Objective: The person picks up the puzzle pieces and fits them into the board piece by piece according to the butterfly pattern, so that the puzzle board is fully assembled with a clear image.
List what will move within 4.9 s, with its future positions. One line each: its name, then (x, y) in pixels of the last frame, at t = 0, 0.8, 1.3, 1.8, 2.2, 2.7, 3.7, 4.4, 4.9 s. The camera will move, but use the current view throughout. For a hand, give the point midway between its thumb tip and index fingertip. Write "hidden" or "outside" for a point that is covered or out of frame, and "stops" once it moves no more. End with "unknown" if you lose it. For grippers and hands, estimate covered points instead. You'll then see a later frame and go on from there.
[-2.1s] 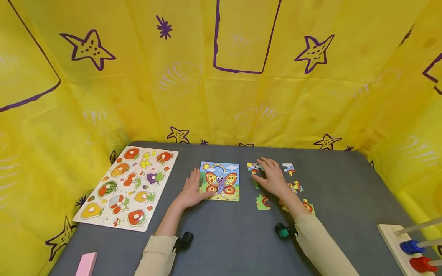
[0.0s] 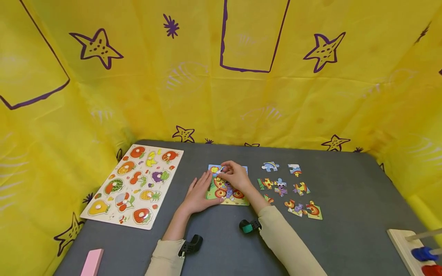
right hand: (217, 171) (216, 174) (216, 174) (216, 173) (216, 174) (218, 172) (268, 165) stops

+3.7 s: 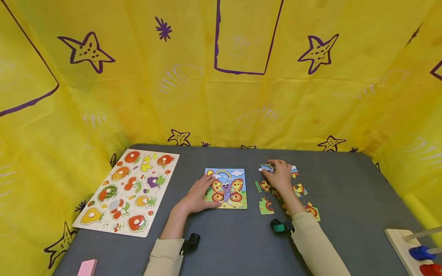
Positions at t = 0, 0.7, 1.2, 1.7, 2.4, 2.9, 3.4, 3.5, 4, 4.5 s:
rainbow puzzle piece: (267, 168) (266, 168) (267, 168) (258, 169) (224, 176) stops
right hand: (264, 167) (266, 168) (266, 168) (261, 164) (228, 172) (226, 172) (225, 173) (225, 173) (225, 173) (226, 177)

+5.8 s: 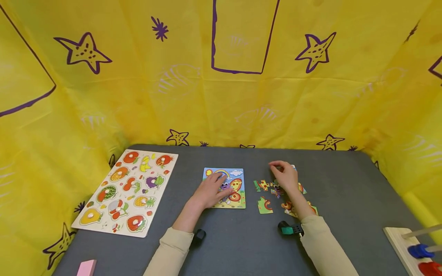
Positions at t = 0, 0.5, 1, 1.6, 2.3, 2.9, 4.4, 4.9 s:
cloud corner puzzle piece: (294, 167) (291, 169) (292, 168) (273, 170) (243, 173) (236, 173) stops
right hand: (269, 166) (291, 168) (292, 167) (276, 165) (244, 169) (236, 172) (236, 173) (235, 176)

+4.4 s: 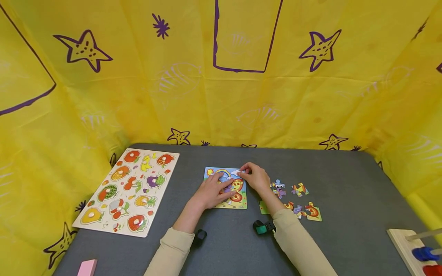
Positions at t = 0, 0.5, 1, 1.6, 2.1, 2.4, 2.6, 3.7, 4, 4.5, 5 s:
wing puzzle piece with green edge: (263, 185) (263, 185) (263, 185) (263, 185) (263, 185) (264, 185) (264, 185) (224, 184) (215, 185) stops
left hand: (231, 188) (231, 188) (232, 187) (228, 186) (210, 193) (204, 196) stops
right hand: (237, 173) (237, 176) (237, 178) (241, 173) (260, 179) (266, 185) (265, 186) (227, 183) (217, 183) stops

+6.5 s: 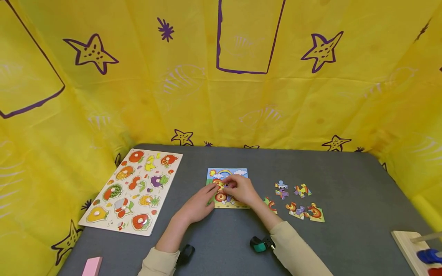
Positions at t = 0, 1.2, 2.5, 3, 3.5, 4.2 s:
purple butterfly face puzzle piece: (282, 189) (282, 188) (231, 187) stops
right hand: (221, 188) (280, 190) (231, 182) (227, 183) stops

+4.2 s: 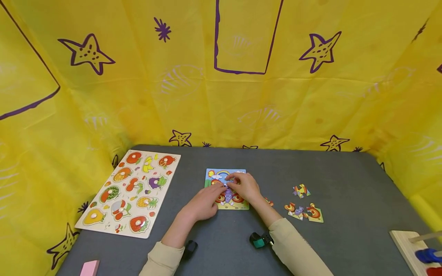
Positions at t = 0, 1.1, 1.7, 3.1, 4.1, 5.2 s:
yellow spotted wing puzzle piece: (301, 191) (301, 191) (301, 191) (247, 187) (239, 186) (239, 186)
right hand: (225, 183) (285, 187) (300, 191) (249, 182) (238, 184) (240, 188)

